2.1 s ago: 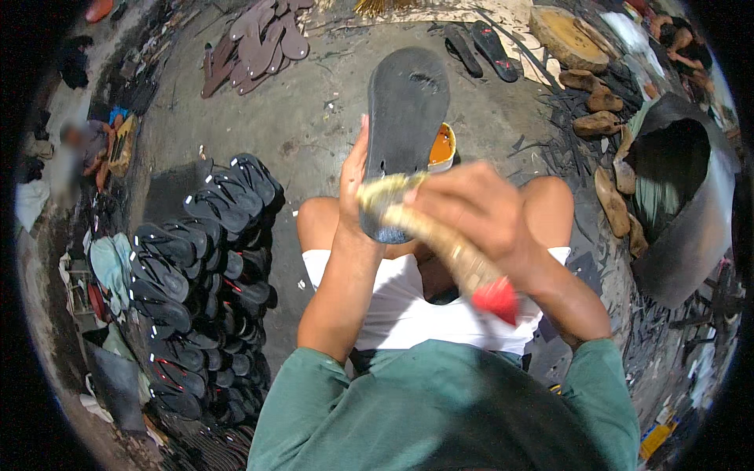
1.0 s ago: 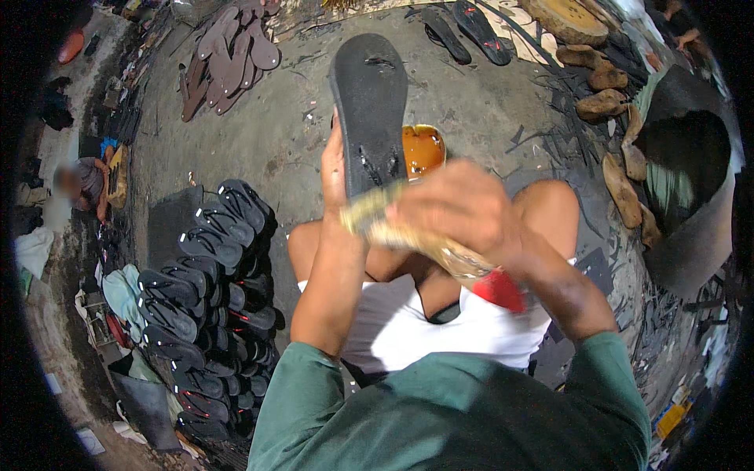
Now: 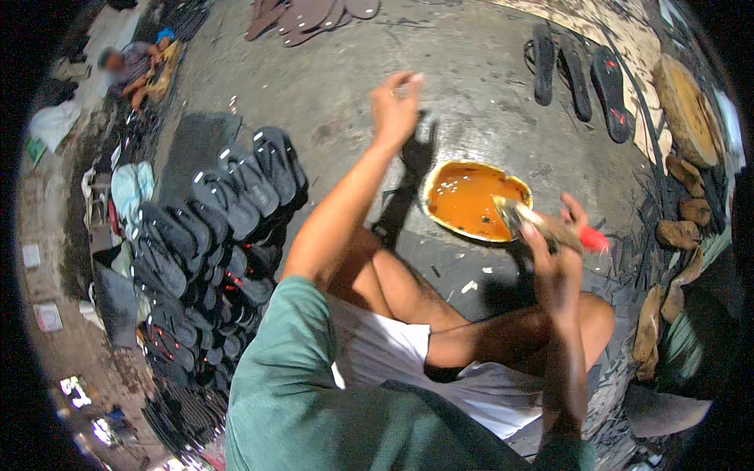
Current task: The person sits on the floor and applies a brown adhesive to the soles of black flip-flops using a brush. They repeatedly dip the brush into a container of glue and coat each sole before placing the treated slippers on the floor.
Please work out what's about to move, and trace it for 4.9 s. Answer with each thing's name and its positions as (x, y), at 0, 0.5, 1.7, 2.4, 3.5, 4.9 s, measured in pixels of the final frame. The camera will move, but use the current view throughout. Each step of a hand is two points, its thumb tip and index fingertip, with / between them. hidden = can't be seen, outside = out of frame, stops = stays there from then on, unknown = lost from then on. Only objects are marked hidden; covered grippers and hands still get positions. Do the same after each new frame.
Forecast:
wooden brush with red tip: (548, 228) (565, 215) (555, 306) (623, 381) (522, 455) (556, 398)
black flip-flop: (276, 162) (274, 161) (379, 340) (398, 392) (386, 448) (382, 428)
left hand: (415, 80)/(405, 78) (295, 165)/(286, 159) (337, 303)/(382, 292) (343, 331)/(408, 340) (313, 326)/(394, 356) (326, 309)/(390, 331)
right hand: (525, 232)/(537, 209) (528, 217)/(540, 208) (536, 319)/(524, 272) (582, 389)/(589, 326) (429, 440)/(439, 444) (495, 393)/(505, 382)

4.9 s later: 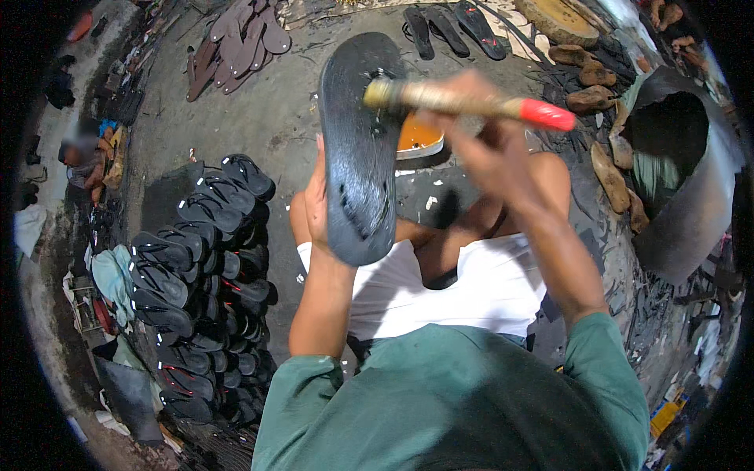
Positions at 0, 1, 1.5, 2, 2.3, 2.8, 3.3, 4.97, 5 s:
wooden brush with red tip: (465, 102) (491, 121) (481, 132) (419, 106) (440, 141) (448, 146) (461, 94) (408, 311) (416, 308)
black flip-flop: (360, 147) (362, 62) (395, 39) (386, 37) stops
black flip-flop: (249, 175) (249, 175) (249, 175) (241, 169) (237, 175) (295, 217) (323, 212) (345, 161) (349, 156)
left hand: (309, 149)/(350, 128) (334, 64)/(353, 62) (371, 40)/(378, 45) (270, 163)/(254, 165) (262, 174)/(248, 168) (319, 245)/(298, 222) (294, 212)/(316, 192) (315, 133)/(371, 114) (317, 131)/(371, 114)
right hand: (431, 130)/(420, 101) (453, 135)/(449, 123) (465, 136)/(465, 136) (416, 118)/(420, 105) (440, 143)/(446, 141) (444, 147)/(453, 151) (443, 93)/(426, 96) (403, 302)/(382, 286) (403, 291)/(384, 270)

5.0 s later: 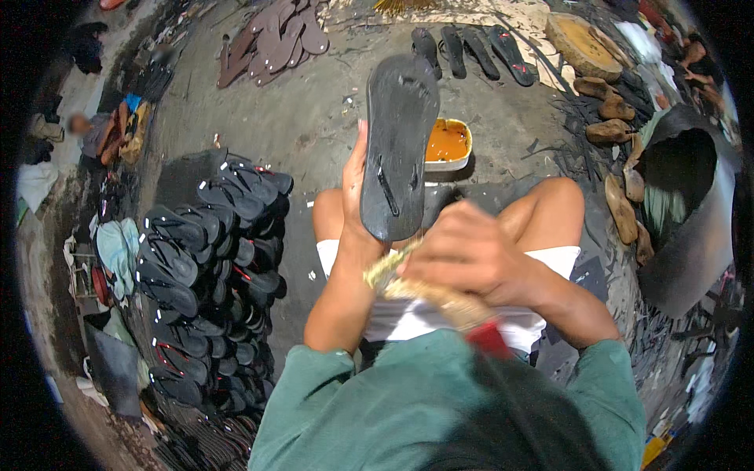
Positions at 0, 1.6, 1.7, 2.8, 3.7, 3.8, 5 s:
wooden brush with red tip: (438, 299) (449, 167) (435, 188) (481, 147) (460, 148) (468, 146) (447, 198)
black flip-flop: (397, 147) (413, 139) (410, 135) (404, 58) (394, 50) stops
black flip-flop: (230, 199) (230, 199) (230, 199) (230, 199) (214, 192) (211, 171) (401, 185)
left hand: (360, 125)/(413, 115) (358, 123)/(400, 115) (359, 125)/(400, 117) (388, 55)/(393, 61) (244, 190)/(229, 191) (238, 184)/(226, 181) (366, 185)/(402, 171)
right hand: (427, 282)/(413, 260) (425, 210)/(415, 188) (416, 194)/(403, 165) (466, 153)/(464, 147) (452, 154)/(458, 151) (459, 153)/(464, 150) (423, 225)/(409, 198)

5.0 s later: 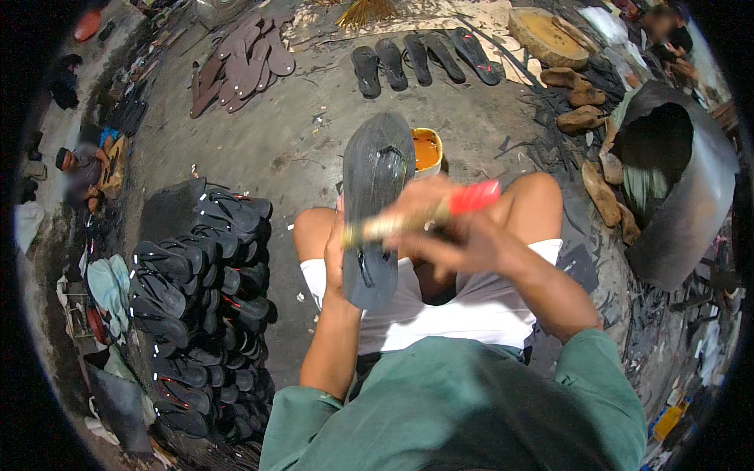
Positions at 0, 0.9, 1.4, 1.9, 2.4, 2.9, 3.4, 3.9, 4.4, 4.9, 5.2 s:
wooden brush with red tip: (418, 215) (440, 224) (417, 313) (449, 92) (396, 274) (486, 117) (420, 207) (463, 159) (419, 149) (437, 152) (433, 156)
black flip-flop: (375, 206) (359, 167) (371, 162) (411, 194) (403, 179) (378, 172) (350, 127) (323, 91) (334, 75) stops
black flip-flop: (227, 214) (227, 214) (227, 214) (227, 214) (227, 214) (227, 214) (227, 214) (227, 214) (227, 214) (221, 205) (208, 204)
left hand: (341, 209)/(375, 191) (312, 170)/(353, 146) (324, 143)/(378, 130) (357, 166)/(399, 145) (354, 183)/(385, 169) (335, 206)/(356, 180) (307, 139)/(340, 122) (307, 87)/(319, 93) (312, 89)/(314, 94) (247, 203)/(219, 207) (232, 203)/(218, 205)
right hand: (398, 245)/(381, 220) (412, 250)/(401, 229) (410, 287)/(388, 272) (413, 123)/(410, 99) (395, 248)/(372, 233) (453, 125)/(448, 99) (405, 207)/(384, 192) (442, 164)/(442, 157) (422, 157)/(427, 148) (423, 157)/(425, 152) (429, 163)/(435, 159)

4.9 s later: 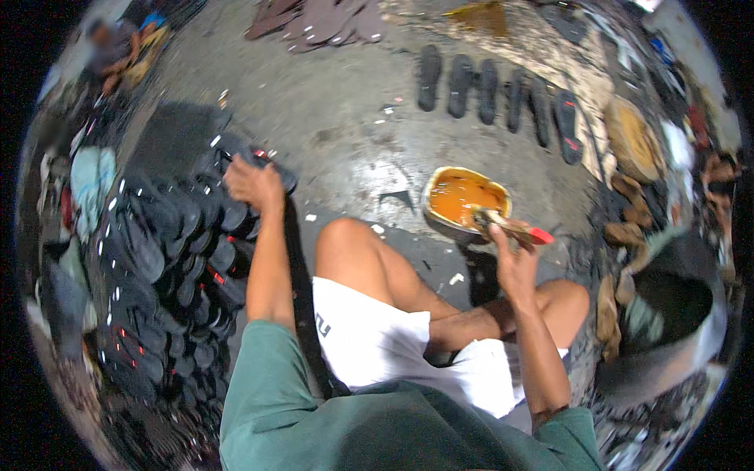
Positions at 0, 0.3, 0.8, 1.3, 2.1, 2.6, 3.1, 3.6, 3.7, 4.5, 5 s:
wooden brush with red tip: (511, 228) (500, 224) (495, 242) (555, 255) (563, 278) (492, 386) (499, 396) (652, 203) (678, 244) (516, 363) (489, 304)
black flip-flop: (239, 159) (225, 156) (331, 266) (453, 324) (489, 330) (495, 286) (499, 263) (502, 296) (513, 314) (462, 227) (414, 138)
left hand: (269, 165)/(236, 158) (253, 162)/(236, 157) (348, 260)/(336, 233) (389, 273)/(431, 255) (416, 266)/(471, 272) (429, 213)/(491, 220) (455, 210)/(508, 223) (434, 265)/(477, 253) (428, 308)/(464, 262) (398, 187)/(459, 194) (391, 114)/(422, 123)
right hand: (497, 228)/(498, 221) (493, 230)/(499, 227) (492, 241)/(488, 240) (546, 262)/(522, 234) (524, 289)/(532, 269) (475, 366)/(472, 359) (479, 395)/(481, 390) (635, 215)/(635, 193) (649, 237)/(656, 211) (481, 360)/(491, 350) (474, 298)/(476, 270)

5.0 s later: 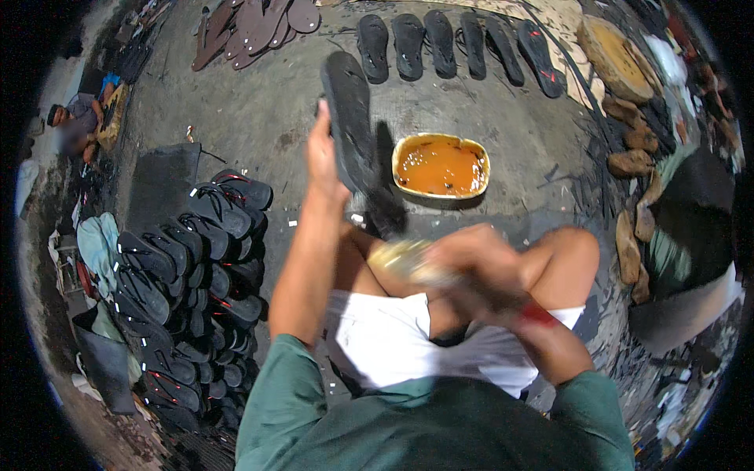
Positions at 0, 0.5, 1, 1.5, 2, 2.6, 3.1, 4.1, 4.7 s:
wooden brush with red tip: (462, 286) (503, 185) (503, 175) (498, 176) (506, 190) (540, 269) (611, 191) (480, 423) (589, 179)
black flip-flop: (350, 121) (344, 53) stops
black flip-flop: (220, 210) (220, 210) (212, 204) (214, 171) (313, 258) (423, 314) (423, 316) (429, 283) (453, 333)
left hand: (322, 104)/(358, 102) (332, 42)/(340, 49) (250, 185)/(226, 189) (239, 179)/(235, 180) (339, 256)/(314, 230) (373, 272)/(422, 252) (347, 290)/(404, 279) (357, 198)/(444, 195) (390, 259)/(455, 234)
right hand: (445, 281)/(438, 252) (483, 188)/(488, 178) (490, 184)/(495, 176) (485, 183)/(490, 176) (491, 191)/(499, 195) (488, 296)/(484, 265) (556, 206)/(554, 180) (447, 409)/(432, 418) (523, 216)/(526, 162)

